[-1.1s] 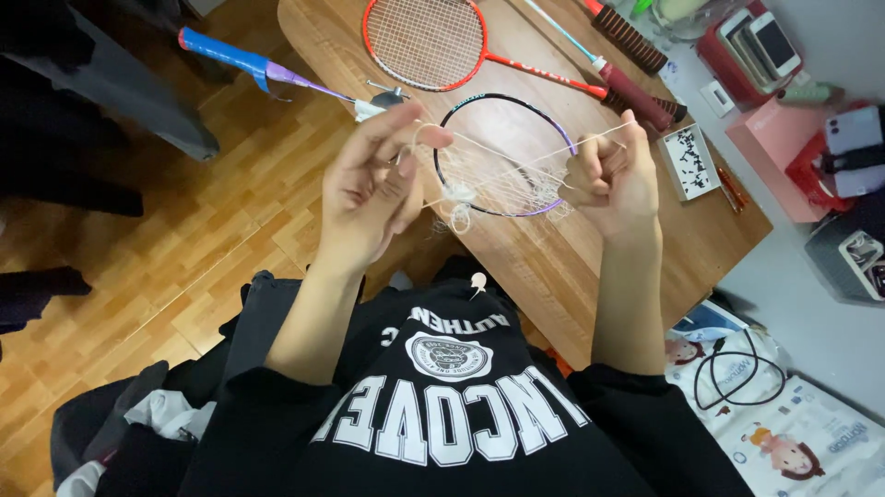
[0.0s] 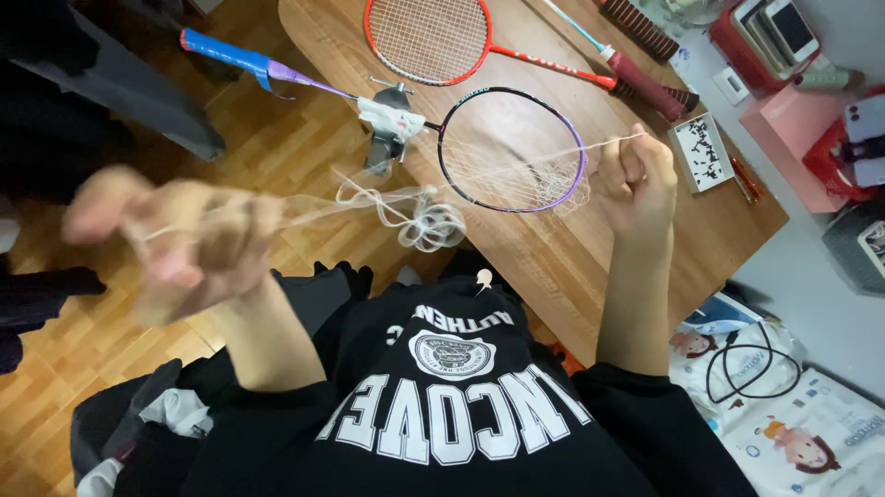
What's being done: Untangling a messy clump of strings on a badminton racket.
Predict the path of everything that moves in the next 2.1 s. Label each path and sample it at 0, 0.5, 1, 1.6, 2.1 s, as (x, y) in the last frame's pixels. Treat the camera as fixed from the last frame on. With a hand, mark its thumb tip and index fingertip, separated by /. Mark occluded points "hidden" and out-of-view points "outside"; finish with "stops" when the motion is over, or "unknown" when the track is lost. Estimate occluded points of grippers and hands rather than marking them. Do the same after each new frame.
tangled white racket string: (429, 220) (388, 205) (365, 150) (380, 176) (303, 212)
right hand: (638, 134)/(647, 174) (597, 121)/(591, 152) (647, 101)/(635, 132) (559, 157)/(544, 164) (604, 107)/(565, 103)

